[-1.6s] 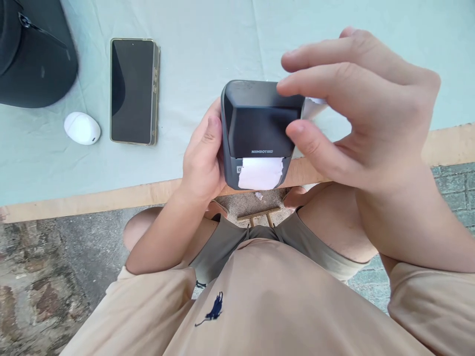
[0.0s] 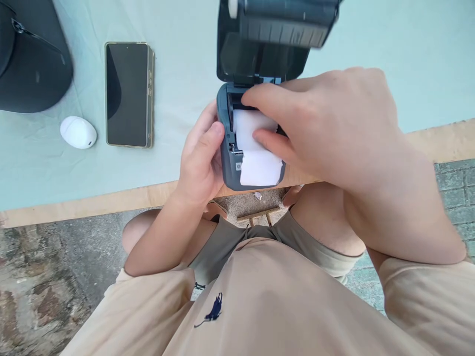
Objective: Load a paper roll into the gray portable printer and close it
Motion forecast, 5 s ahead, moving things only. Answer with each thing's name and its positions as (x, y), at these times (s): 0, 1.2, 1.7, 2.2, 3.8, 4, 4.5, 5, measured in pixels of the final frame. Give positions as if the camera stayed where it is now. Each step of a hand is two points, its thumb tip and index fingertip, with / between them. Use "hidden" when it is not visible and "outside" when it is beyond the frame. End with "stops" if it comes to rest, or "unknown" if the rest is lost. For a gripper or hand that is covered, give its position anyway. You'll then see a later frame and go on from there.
paper roll with wide black core: (254, 132) (374, 40) (376, 35) stops
paper roll with narrow core: (304, 106) (304, 106) (315, 95) hidden (260, 151) (259, 167) (256, 176) (258, 176)
left hand: (216, 110)/(239, 104) (220, 107)/(242, 99) (219, 105)/(242, 98) (224, 108)/(243, 101) (251, 167)/(238, 115) (253, 174)/(238, 114) (238, 150)/(237, 106) (216, 113)/(244, 108)
right hand: (261, 127)/(260, 118) (346, 69)/(377, 4) (295, 119)/(303, 70) (283, 135)/(261, 100) (280, 123)/(268, 102) (269, 142)/(264, 124) (259, 152)/(246, 102) (274, 142)/(251, 100)

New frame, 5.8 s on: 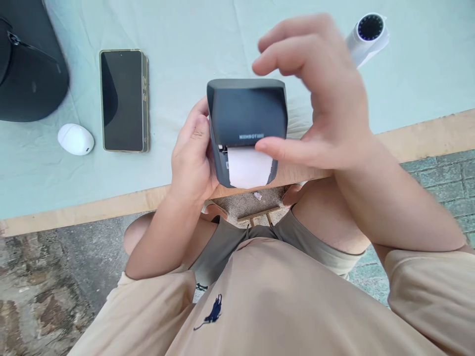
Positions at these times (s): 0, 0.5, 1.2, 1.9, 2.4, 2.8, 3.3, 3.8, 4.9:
gray portable printer: (246, 133) (247, 137) (250, 142) (250, 139) (250, 141) (254, 142) (250, 141) (251, 140) (248, 137)
paper roll with wide black core: (365, 40) (365, 40) (365, 40) (365, 40) (344, 57) (350, 52) (378, 15) hidden (261, 120)
paper roll with narrow core: (249, 165) (250, 135) (361, 53) (309, 110) (307, 117) stops
left hand: (209, 111)/(222, 101) (210, 120)/(231, 104) (213, 117)/(235, 104) (209, 116)/(233, 103) (211, 114)/(234, 104) (217, 120)/(233, 106) (225, 124)/(236, 102) (208, 117)/(229, 97) (226, 135)/(230, 101)
right hand: (256, 143)/(247, 83) (260, 111)/(260, 111) unknown

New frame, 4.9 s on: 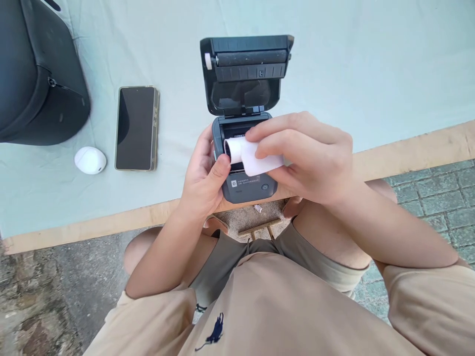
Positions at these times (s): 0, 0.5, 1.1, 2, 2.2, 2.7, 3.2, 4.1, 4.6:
paper roll with wide black core: (251, 152) (250, 146) (246, 156) (252, 159) (255, 177) (251, 187) (250, 188) (251, 182) (248, 174)
left hand: (225, 157)/(229, 128) (222, 153)/(229, 127) (238, 170)/(229, 126) (245, 184)/(219, 120) (240, 186)/(219, 121) (228, 159)/(236, 134) (226, 156)/(235, 136) (208, 131)/(235, 132) (196, 136)/(232, 124)
right hand: (261, 147)/(257, 160) (263, 144)/(259, 155) (254, 183)/(258, 174) (269, 99)/(249, 97) (260, 150)/(258, 151) (255, 158)/(243, 129) (252, 159)/(242, 131) (261, 149)/(258, 133) (260, 144)/(247, 110)

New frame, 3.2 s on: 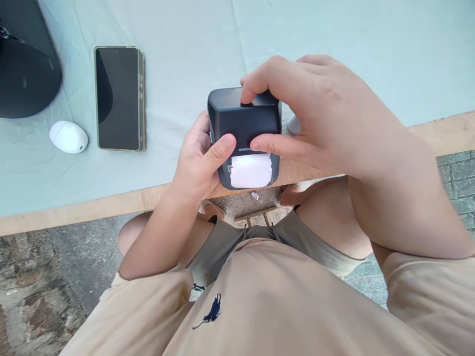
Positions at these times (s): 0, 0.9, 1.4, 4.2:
paper roll with wide black core: (251, 170) (252, 164) (249, 154) (387, 45)
paper roll with narrow core: (294, 125) (294, 125) (294, 125) (282, 97)
left hand: (224, 132)/(235, 111) (203, 101)/(235, 105) (188, 106)/(232, 96) (241, 117)/(242, 102)
right hand: (253, 139)/(242, 104) (265, 125)/(261, 108) (266, 115)/(250, 75) (279, 105)/(254, 58)

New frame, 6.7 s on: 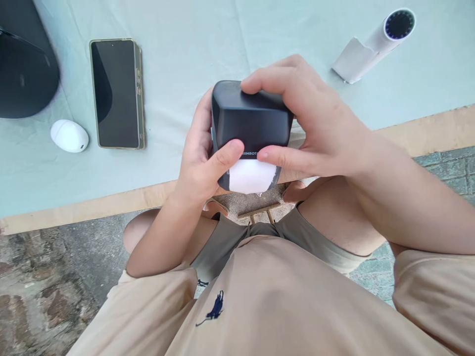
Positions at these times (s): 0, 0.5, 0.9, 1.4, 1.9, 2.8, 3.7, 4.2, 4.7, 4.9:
gray portable printer: (251, 133) (255, 135) (254, 131) (256, 121) (251, 127) (248, 129) (249, 127) (251, 128) (249, 130) (247, 131)
paper roll with wide black core: (377, 44) (377, 44) (377, 44) (377, 44) (377, 44) (377, 44) (377, 44) (323, 70) (267, 97) (237, 111)
paper roll with narrow core: (252, 176) (255, 176) (252, 175) (256, 144) (254, 127) (354, 73) (322, 104) stops
left hand: (230, 145)/(232, 95) (210, 107)/(240, 97) (205, 105)/(232, 91) (223, 125)/(234, 93) (221, 123)/(234, 82) (216, 112)/(232, 87) (219, 110)/(236, 87) (225, 109)/(237, 89) (214, 108)/(231, 90) (216, 110)/(230, 89)
right hand: (255, 152)/(233, 94) (265, 143)/(239, 88) (255, 170)/(235, 80) unknown

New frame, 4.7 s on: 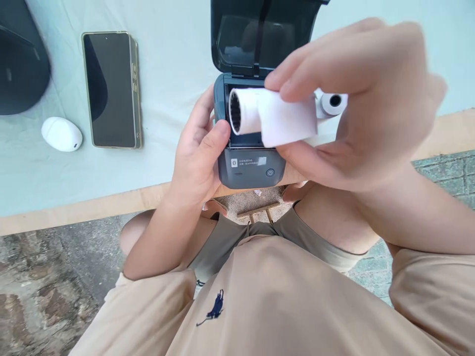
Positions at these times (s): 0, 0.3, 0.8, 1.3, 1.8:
paper roll with wide black core: (274, 100) (243, 115) (249, 129) (257, 144) (250, 176)
left hand: (216, 109)/(233, 89) (217, 111)/(232, 88) (234, 150)/(227, 88) (247, 176)/(226, 88) (222, 143)/(235, 99)

